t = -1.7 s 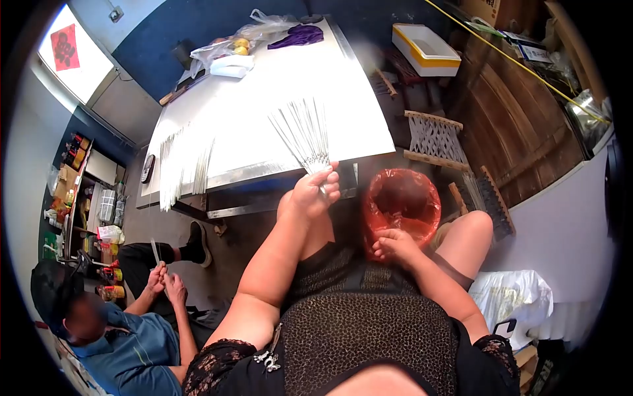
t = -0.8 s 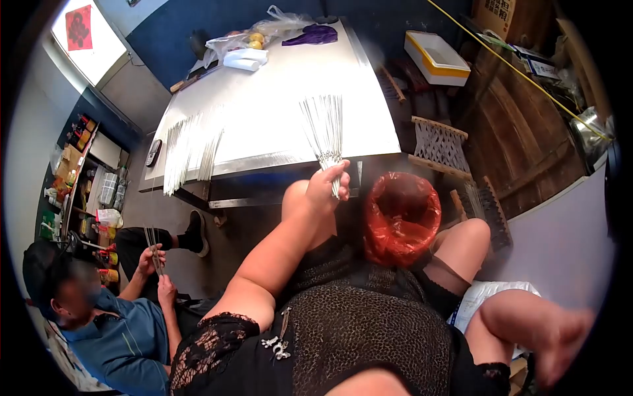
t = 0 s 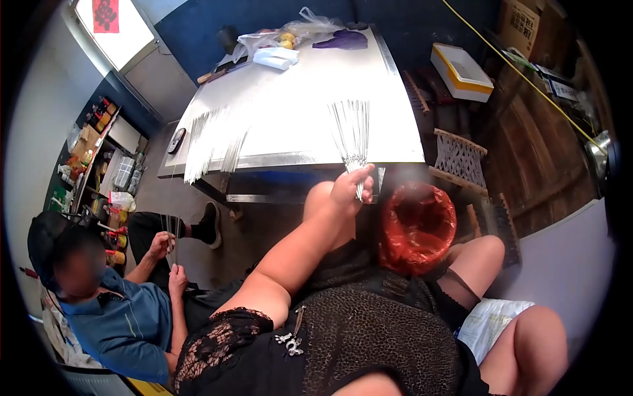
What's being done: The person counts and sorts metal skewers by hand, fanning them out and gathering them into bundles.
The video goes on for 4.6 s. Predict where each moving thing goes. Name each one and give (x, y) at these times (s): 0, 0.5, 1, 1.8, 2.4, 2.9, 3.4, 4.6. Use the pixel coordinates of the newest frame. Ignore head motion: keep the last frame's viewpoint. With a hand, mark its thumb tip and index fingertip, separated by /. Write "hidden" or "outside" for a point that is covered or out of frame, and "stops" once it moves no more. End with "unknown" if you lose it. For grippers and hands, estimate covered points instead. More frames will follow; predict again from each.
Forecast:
bundle of metal skewers: (353, 147) (354, 147) (351, 148) (350, 148) (350, 146) (350, 144) (354, 158) (369, 136)
left hand: (366, 168)/(372, 168) (366, 167)/(372, 168) (362, 169)/(369, 168) (362, 168)/(368, 168) (358, 167)/(364, 165) (358, 168)/(365, 165) (370, 183)/(374, 178) (366, 184)/(371, 185)

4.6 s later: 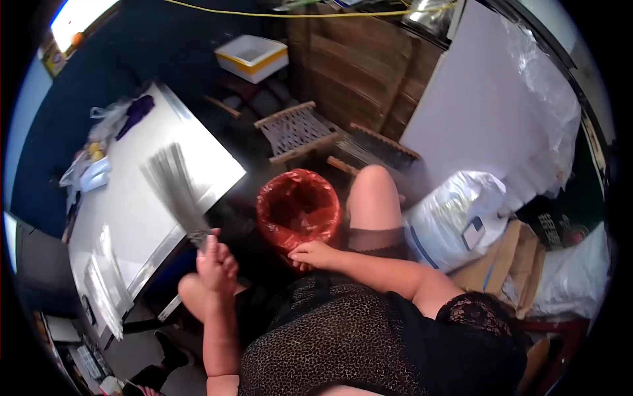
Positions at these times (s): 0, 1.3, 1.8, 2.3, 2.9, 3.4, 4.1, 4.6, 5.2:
bundle of metal skewers: (181, 198) (321, 165) (292, 191) (290, 194) (257, 213) (238, 219) (237, 213) (207, 217) (198, 227)
left hand: (210, 238)/(217, 233) (281, 232)/(313, 224) (284, 243)/(304, 233) (282, 249)/(303, 241) (279, 222)/(275, 200) (248, 212)/(251, 207) (254, 212)/(253, 206) (225, 223)/(230, 215) (222, 231)/(228, 227)
right hand: (292, 257)/(290, 260) (292, 205)/(284, 203) (283, 249)/(277, 242) (281, 258)/(276, 253) (283, 268)/(282, 265) (293, 264)/(289, 261) (282, 258)/(286, 258) (232, 243)/(237, 250) (239, 259)/(247, 270)

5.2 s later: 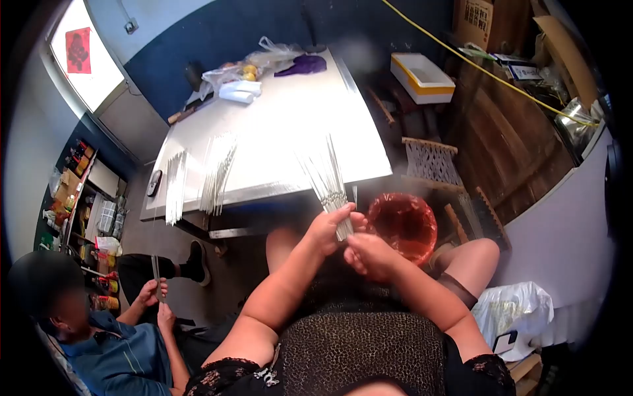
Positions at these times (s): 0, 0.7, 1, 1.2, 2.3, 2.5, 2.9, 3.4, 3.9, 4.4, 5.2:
bundle of metal skewers: (331, 190) (313, 168) (313, 169) (313, 170) (314, 170) (316, 168) (312, 164) (406, 186) (413, 207) (379, 229) (390, 229)
left hand: (348, 206)/(353, 206) (325, 182)/(332, 189) (319, 183)/(329, 189) (319, 184)/(330, 191) (312, 192)/(332, 197) (314, 192)/(333, 196) (321, 187)/(330, 190) (384, 248)/(385, 257) (399, 274)/(400, 264) (388, 298)/(387, 295) (389, 300)/(388, 298)
right hand: (349, 237)/(347, 248) (348, 270)/(342, 269) (349, 272)/(342, 271) (348, 272)/(342, 271) (351, 271)/(343, 269) (352, 268)/(345, 267) (348, 267)/(342, 266) (396, 215)/(381, 187) (382, 224)/(381, 226) (361, 260)/(358, 255) (365, 259)/(364, 261)

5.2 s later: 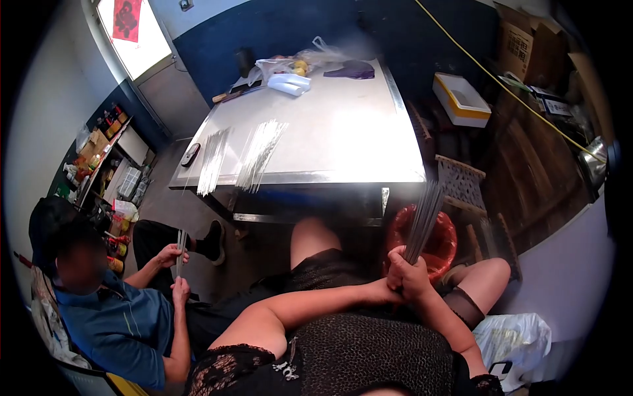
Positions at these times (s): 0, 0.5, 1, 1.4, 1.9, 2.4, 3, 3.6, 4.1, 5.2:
bundle of metal skewers: (419, 231) (416, 195) (375, 171) (374, 178) (369, 179) (366, 179) (366, 178) (374, 166) (444, 238) (439, 245)
left hand: (406, 301)/(406, 299) (403, 243)/(404, 247) (382, 193)/(383, 196) (381, 194)/(385, 194) (379, 195)/(382, 193) (377, 195)/(381, 192) (376, 195)/(380, 192) (379, 192)/(381, 202) (407, 284)/(407, 278) (401, 285)/(400, 282)
right hand: (394, 255)/(392, 257) (404, 199)/(394, 204) (385, 186)/(379, 188) (389, 186)/(382, 189) (381, 186)/(378, 190) (377, 187)/(375, 192) (377, 187)/(374, 191) (403, 262)/(399, 261) (410, 253)/(407, 247) (412, 260)/(408, 255)

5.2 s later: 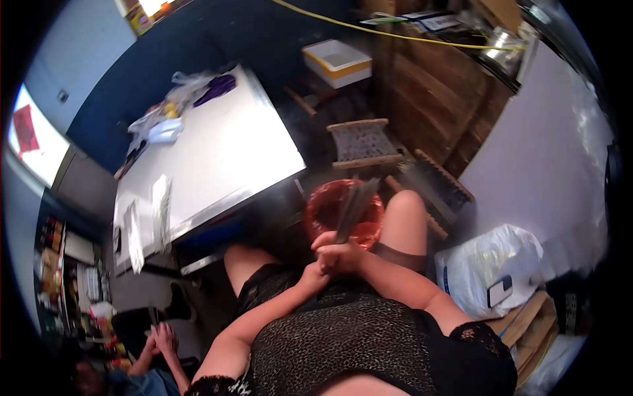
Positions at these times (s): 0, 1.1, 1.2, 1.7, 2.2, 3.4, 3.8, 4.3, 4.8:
bundle of metal skewers: (349, 220) (347, 219) (346, 218) (349, 221) (253, 108) (298, 194) (304, 209) (296, 215) (285, 218)
left hand: (335, 271)/(334, 268) (335, 270)/(335, 268) (336, 271)/(336, 269) (337, 270)/(338, 266) (279, 161)/(277, 154) (305, 243)/(315, 244) (318, 257)/(318, 265) (314, 260)/(314, 269) (308, 259)/(304, 264)
right hand: (321, 250)/(314, 247) (316, 253)/(309, 250) (316, 253)/(309, 249) (317, 251)/(311, 249) (232, 146)/(229, 144) (327, 230)/(321, 226) (309, 245)/(302, 245) (305, 252)/(298, 255) (302, 249)/(297, 252)

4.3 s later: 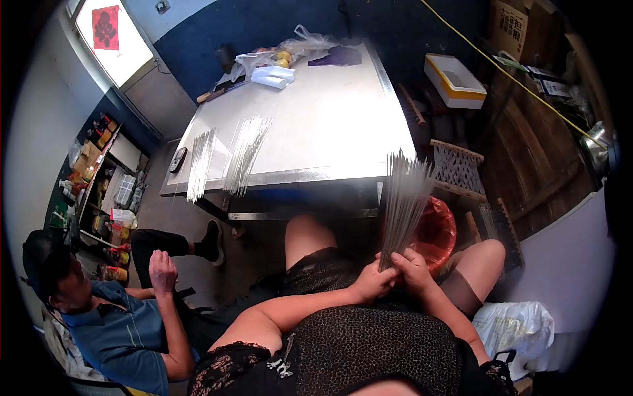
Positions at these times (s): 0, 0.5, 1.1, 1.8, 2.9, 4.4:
bundle of metal skewers: (401, 216) (388, 214) (381, 215) (381, 216) (375, 220) (371, 217)
left hand: (398, 265)/(392, 274) (392, 262)/(386, 266) (390, 260)/(384, 266) (386, 261)/(386, 267) (382, 264)/(385, 265) (380, 259)/(382, 259)
right hand: (396, 255)/(384, 254) (391, 250)/(383, 251) (390, 250)/(382, 254) (390, 250)/(381, 250) (382, 251)/(380, 258) (381, 249)/(378, 253)

